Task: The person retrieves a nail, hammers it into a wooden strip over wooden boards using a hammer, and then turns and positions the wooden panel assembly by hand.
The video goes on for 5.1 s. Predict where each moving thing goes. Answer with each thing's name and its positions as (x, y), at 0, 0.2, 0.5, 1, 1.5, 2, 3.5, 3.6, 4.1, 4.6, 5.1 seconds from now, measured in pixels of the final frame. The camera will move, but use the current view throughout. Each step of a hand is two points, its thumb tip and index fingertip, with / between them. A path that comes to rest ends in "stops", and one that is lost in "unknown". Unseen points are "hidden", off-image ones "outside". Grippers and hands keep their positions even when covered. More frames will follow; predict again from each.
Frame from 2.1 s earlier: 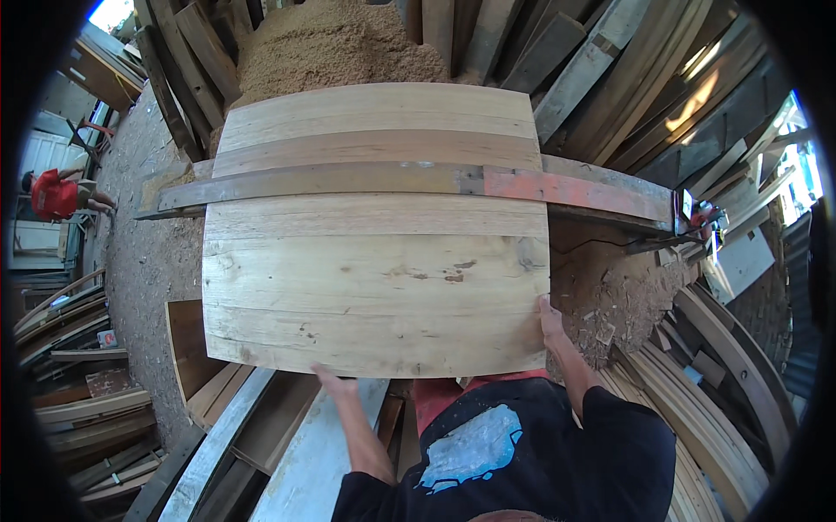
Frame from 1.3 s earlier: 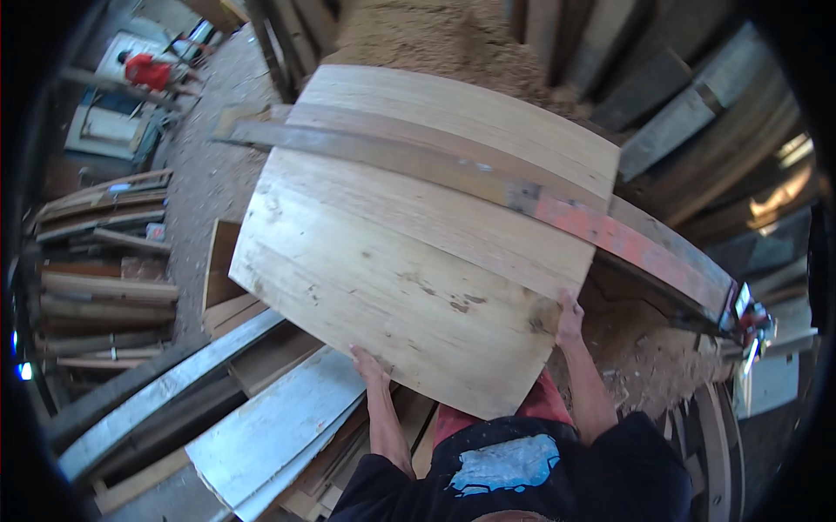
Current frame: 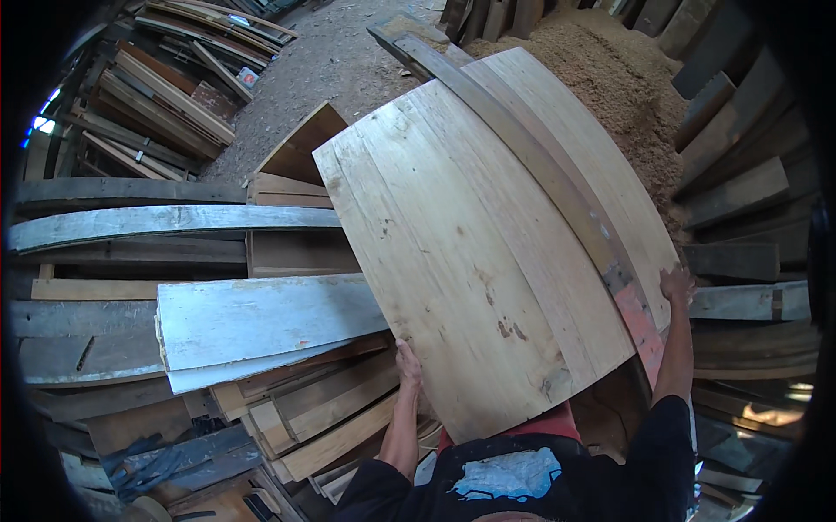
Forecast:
wide wooden plank panel: (490, 235) (499, 232) (518, 228) (525, 241) (544, 253) (515, 237) (521, 221) (523, 223) (514, 236) (517, 232) (526, 234)
left hand: (399, 340)/(413, 334) (391, 343)/(402, 340) (379, 343)/(390, 342) (389, 354)/(396, 354) (371, 320)/(379, 320) (353, 306)/(362, 310) (367, 286)/(371, 298) (370, 283)/(373, 290) (352, 276)/(358, 288) (354, 271)/(361, 283) (344, 269)/(356, 279)
right hand: (664, 271)/(680, 263) (659, 218)/(668, 225) (646, 201)/(645, 207) (675, 268)/(671, 275) (667, 251)/(661, 266) (660, 278)/(652, 283) (662, 209)/(659, 221) (662, 204)/(661, 213) (661, 243)/(657, 253) (662, 234)/(661, 240) (660, 227)/(655, 232)

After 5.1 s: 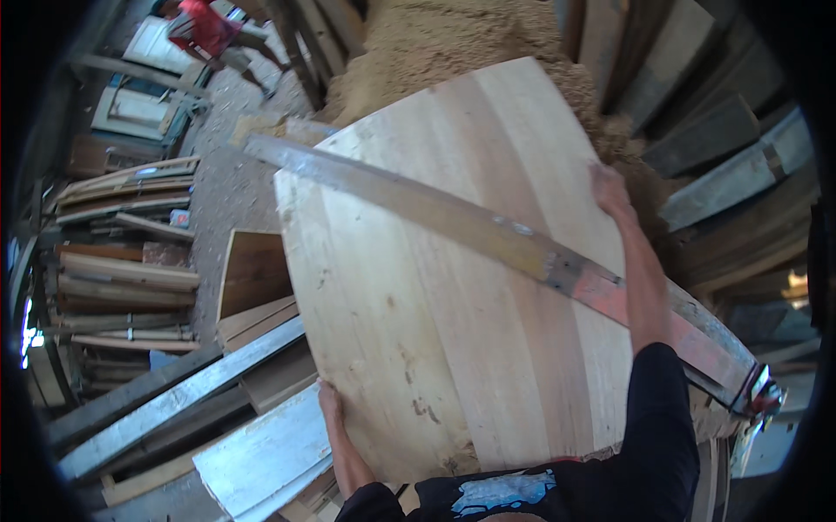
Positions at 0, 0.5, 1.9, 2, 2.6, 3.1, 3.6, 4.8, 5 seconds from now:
wide wooden plank panel: (451, 268) (452, 276) (480, 283) (480, 283) (459, 273) (454, 272) (450, 272) (471, 276) (462, 275)
left hand: (318, 379)/(336, 378) (321, 376)/(334, 379) (328, 381)/(341, 377) (328, 380)/(340, 376) (330, 385)/(347, 382) (330, 389)/(344, 391) (332, 388)/(347, 392) stops
right hand: (595, 165)/(594, 171) (598, 167)/(607, 178) (563, 288)/(588, 252) (561, 294)/(587, 254) (589, 197)/(608, 175) (593, 138)/(607, 151) (599, 143)/(613, 152) (547, 299)/(566, 258) (548, 299)/(570, 258)

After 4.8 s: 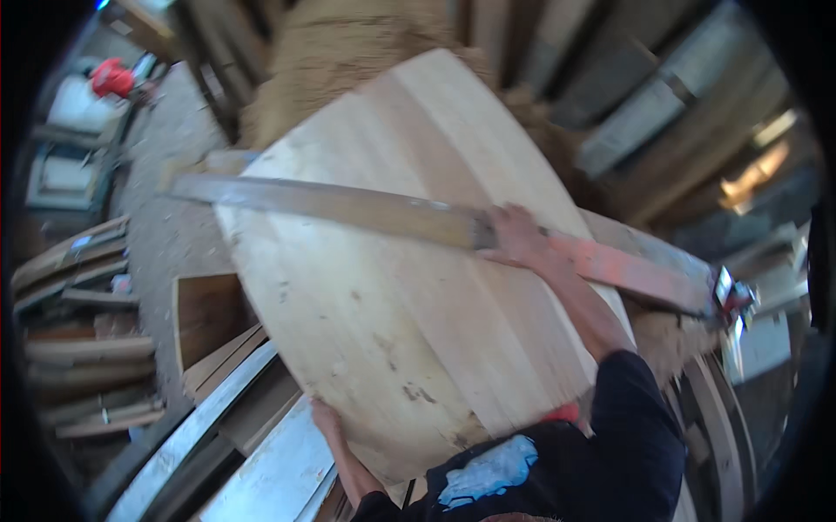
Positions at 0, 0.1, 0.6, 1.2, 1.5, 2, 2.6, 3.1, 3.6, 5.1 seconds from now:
wide wooden plank panel: (411, 261) (403, 263) (393, 256) (409, 268) (400, 270) (391, 234) (398, 238) (407, 233) (353, 215) (323, 195)
long wooden strip with red-painted end: (444, 223) (445, 222) (450, 207) stops
left hand: (310, 396)/(328, 398) (313, 398)/(329, 404) (283, 351)/(295, 348) (276, 357)/(288, 359) (271, 346)/(282, 351) (255, 280)/(262, 293) (276, 310)/(255, 310) (379, 421)/(384, 418) (292, 371)/(300, 368) (344, 375)/(365, 360)
right hand: (487, 254)/(495, 214) (488, 254)/(498, 213) (518, 114)/(539, 110) (522, 133)/(535, 141) (528, 140)/(542, 151) (548, 142)/(561, 151) (542, 134)/(552, 142) (545, 151)/(556, 152) (506, 142)/(518, 143) (459, 144)/(474, 146)

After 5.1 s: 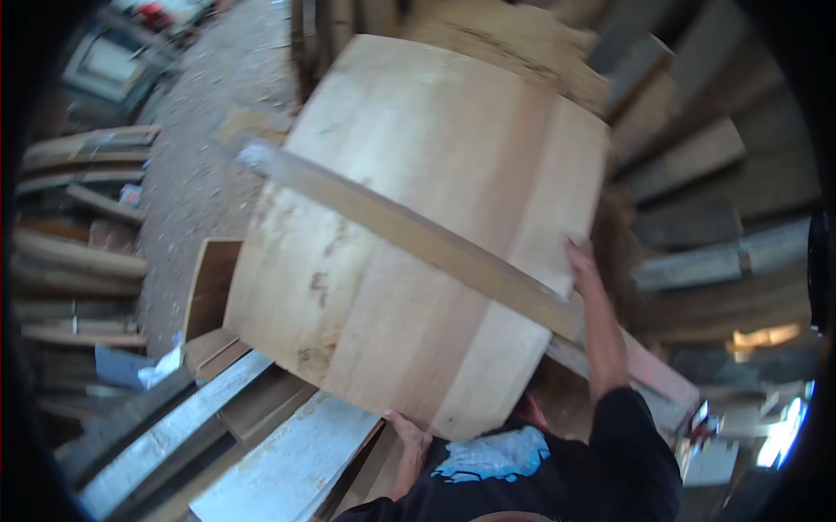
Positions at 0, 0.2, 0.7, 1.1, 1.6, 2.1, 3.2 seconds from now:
wide wooden plank panel: (415, 228) (436, 229) hidden hidden hidden hidden (419, 227)
long wooden strip with red-painted end: (536, 300) (536, 300) (543, 319) (544, 324) (544, 329) (544, 313) (528, 292)
right hand: (563, 236)/(570, 237) (557, 243)/(566, 252) (588, 331)/(599, 328) (589, 335)/(598, 334) (590, 337)/(604, 330) (607, 321)/(619, 314) (510, 389)/(515, 387)

